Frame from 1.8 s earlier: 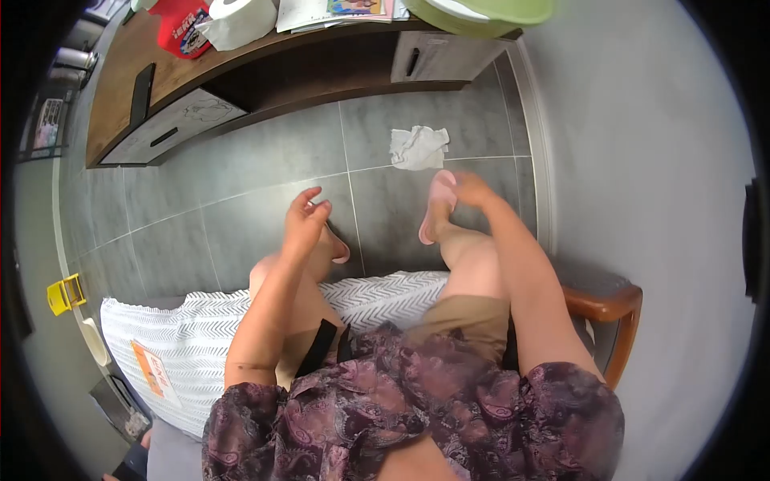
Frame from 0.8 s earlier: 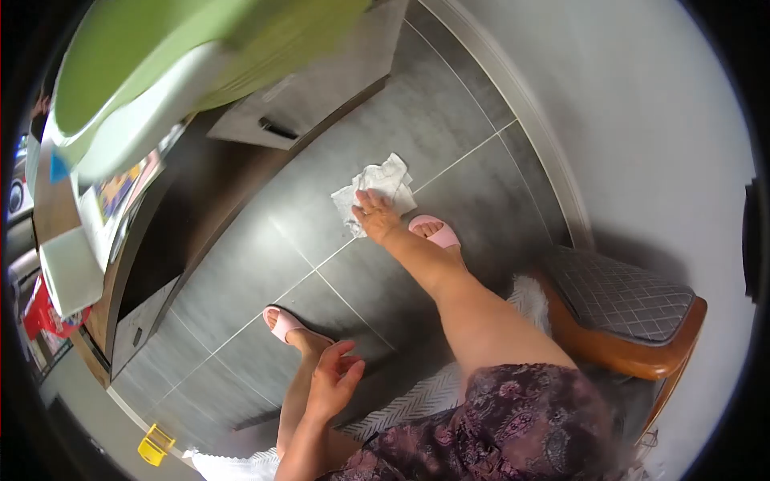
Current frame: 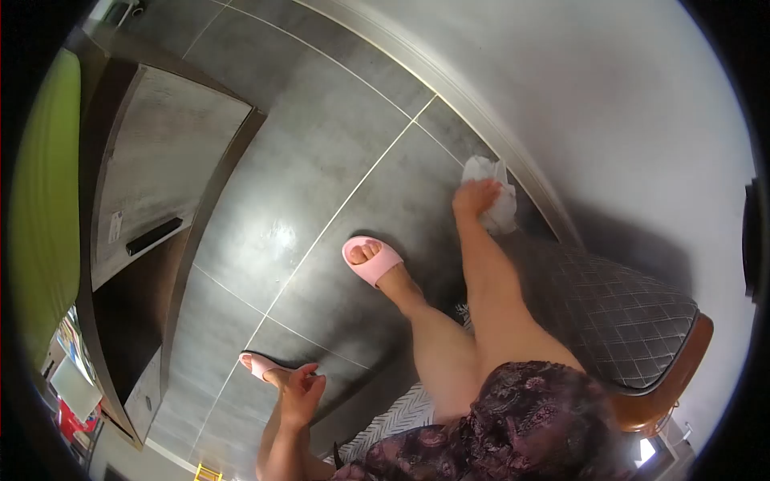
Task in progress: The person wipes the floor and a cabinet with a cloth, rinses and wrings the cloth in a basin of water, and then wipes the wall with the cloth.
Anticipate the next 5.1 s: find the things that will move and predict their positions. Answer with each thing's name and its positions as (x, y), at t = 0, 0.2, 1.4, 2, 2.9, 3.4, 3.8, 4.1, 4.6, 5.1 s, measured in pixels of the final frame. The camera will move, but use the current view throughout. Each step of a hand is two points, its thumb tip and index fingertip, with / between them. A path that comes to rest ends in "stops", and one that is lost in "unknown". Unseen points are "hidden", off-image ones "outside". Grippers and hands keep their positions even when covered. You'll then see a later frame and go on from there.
white cloth: (492, 192) (440, 135) (382, 82) (387, 139) (304, 142) (364, 153) (303, 172) (228, 218) (231, 317) (219, 309)
left hand: (322, 380)/(314, 367) (325, 380)/(317, 368) (303, 381)/(295, 367) (311, 405)/(303, 390) (306, 420)/(297, 401) (303, 422)/(293, 405) (266, 454)/(256, 438) (236, 452)/(227, 437) (237, 462)/(228, 447) (231, 464)/(223, 451)
right hand: (466, 178)/(483, 172) (413, 146)/(422, 126) (379, 93)/(371, 76) (382, 160)/(379, 138) (293, 171)/(284, 153) (364, 181)/(355, 161) (284, 200)/(284, 179) (220, 248)/(214, 231) (249, 329)/(243, 326) (233, 314)/(227, 307)

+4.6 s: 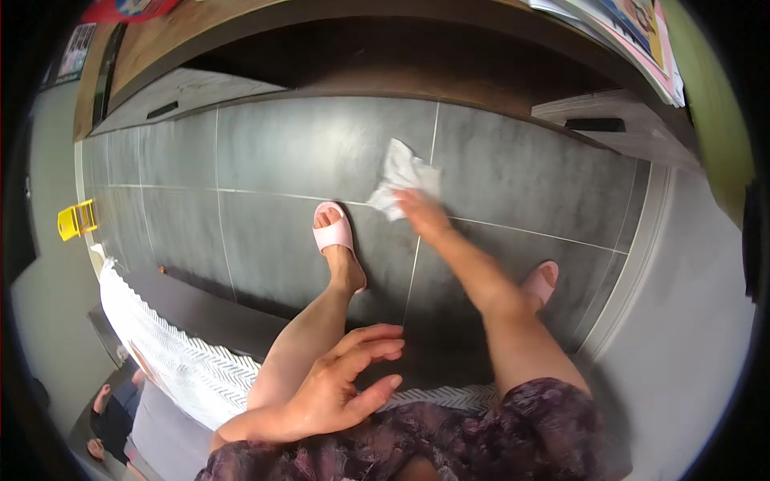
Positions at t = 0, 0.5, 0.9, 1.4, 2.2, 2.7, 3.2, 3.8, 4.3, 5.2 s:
white cloth: (405, 179) (403, 159) (411, 178) (410, 210) (407, 184) (564, 202) (555, 195) (554, 195) (554, 195) (503, 141)
left hand: (395, 381)/(402, 350) (370, 378)/(374, 347) (383, 376)/(388, 344) (409, 376)/(415, 345) (436, 380)/(440, 349) (427, 379)/(433, 349) (435, 377)/(439, 350) (444, 376)/(447, 349) (445, 379)/(449, 353) (419, 378)/(423, 350)
right hand: (405, 208)/(398, 197) (410, 180)/(410, 168) (416, 196)/(423, 189) (422, 223)/(429, 218) (416, 202)/(421, 196) (553, 209)/(564, 204) (543, 206)/(555, 202) (533, 205)/(556, 203) (539, 205)/(555, 202) (504, 152)/(511, 143)

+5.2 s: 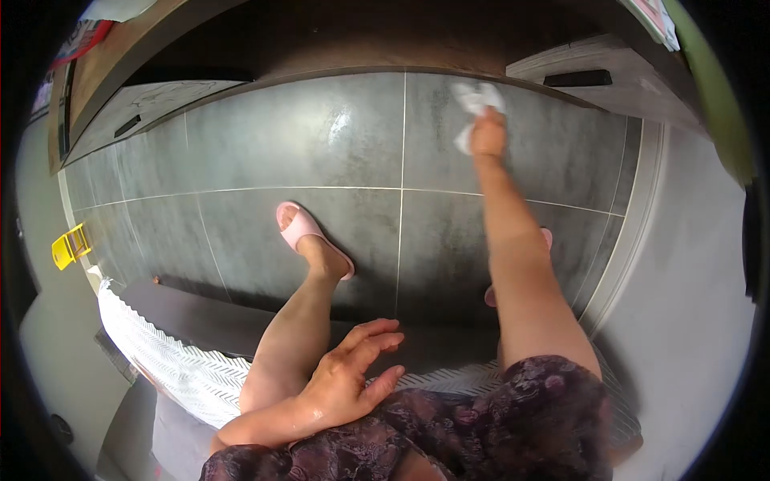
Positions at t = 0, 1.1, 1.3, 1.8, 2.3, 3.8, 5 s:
white cloth: (478, 106) (472, 138) (396, 170) (493, 76) (482, 80) (555, 89) (562, 91)
left hand: (398, 372)/(398, 341) (436, 377)/(438, 346) (427, 381)/(426, 350) (367, 416)/(369, 382) (368, 390)/(367, 358) (394, 308)/(389, 275) (419, 331)/(413, 296)
right hand: (480, 117)/(487, 107) (474, 165)/(476, 144) (407, 183)/(405, 167) (511, 81)/(521, 83) (498, 77)/(506, 77) (582, 91)/(598, 102) (595, 81)/(606, 85)

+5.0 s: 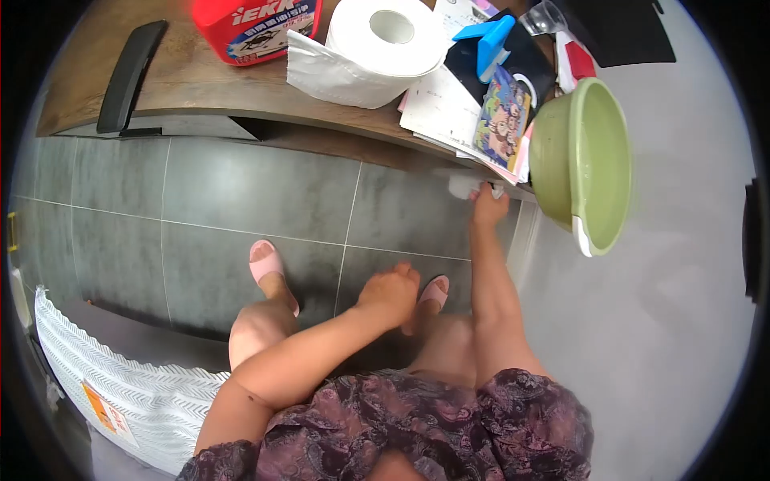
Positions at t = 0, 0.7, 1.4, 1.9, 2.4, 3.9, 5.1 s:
white cloth: (469, 188) (468, 360) (325, 361) (209, 221) (151, 138) (159, 141) (241, 145)
left hand: (412, 296)/(408, 280) (386, 358)/(385, 329) (307, 373)/(312, 354) (202, 228)/(206, 223) (147, 144)/(151, 146) (160, 140)/(154, 145) (238, 143)/(232, 143)
right hand: (488, 183)/(494, 184) (482, 384)/(493, 341) (364, 394)/(367, 364) (334, 288)/(332, 277) (290, 285)/(288, 272) (270, 301)/(266, 288) (274, 297)/(272, 285)

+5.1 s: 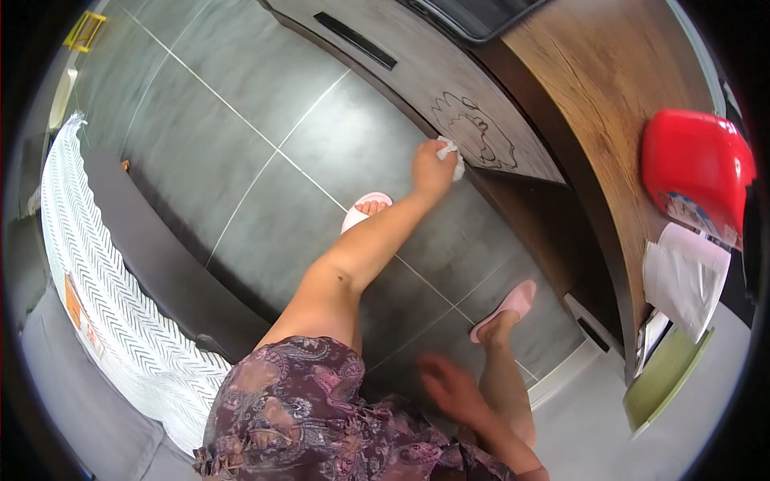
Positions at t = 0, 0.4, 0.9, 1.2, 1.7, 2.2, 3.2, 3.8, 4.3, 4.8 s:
white cloth: (451, 156) (383, 75) (396, 73) (389, 103) (422, 124) (417, 119) (456, 164) (404, 114) (427, 135) (338, 111)
left hand: (452, 153)/(440, 145) (376, 71)/(368, 61) (391, 76)/(383, 62) (388, 105)/(381, 94) (427, 142)/(428, 128) (413, 137)/(423, 122) (443, 177)/(457, 165) (389, 123)/(402, 112) (418, 153)/(426, 131) (343, 121)/(332, 107)
right hand: (427, 377)/(426, 359) (429, 378)/(428, 361) (419, 381)/(418, 362) (427, 380)/(427, 360) (442, 392)/(441, 372) (444, 393)/(444, 373) (441, 388)/(438, 369) (428, 381)/(426, 359) (412, 377)/(409, 357) (442, 387)/(439, 366)

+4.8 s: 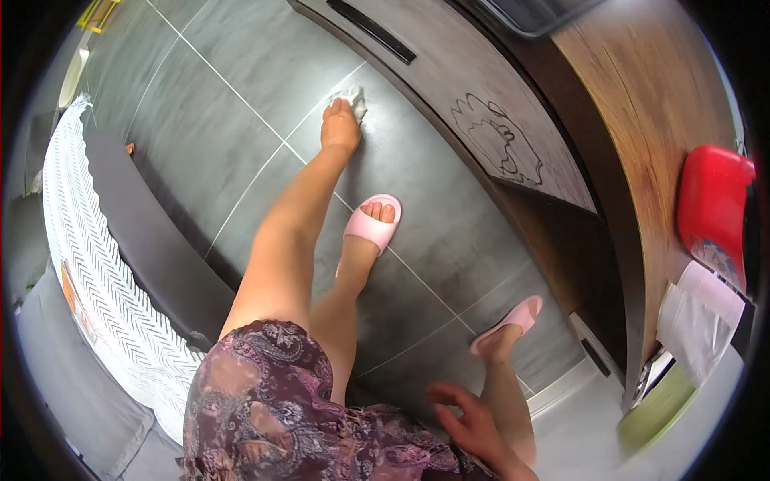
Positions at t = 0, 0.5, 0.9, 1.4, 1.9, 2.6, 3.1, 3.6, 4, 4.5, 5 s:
white cloth: (350, 105) (469, 200) (397, 128) (462, 289) (492, 300) (503, 435) (529, 480) (672, 445) (667, 407) (667, 407) outside
green plastic basin: (657, 404) (657, 404) (657, 404) (657, 404) (657, 404) (657, 404) (657, 404) (657, 404) (666, 405) (666, 402) outside
left hand: (354, 116)/(345, 100) (460, 209)/(471, 196) (397, 144)/(400, 124) (456, 289)/(467, 285) (525, 343)/(533, 336) outside outside outside outside outside outside
right hand: (437, 409)/(437, 387) (453, 417)/(453, 396) (455, 420)/(457, 396) (460, 417)/(464, 397) (456, 403)/(458, 385) outside outside unknown

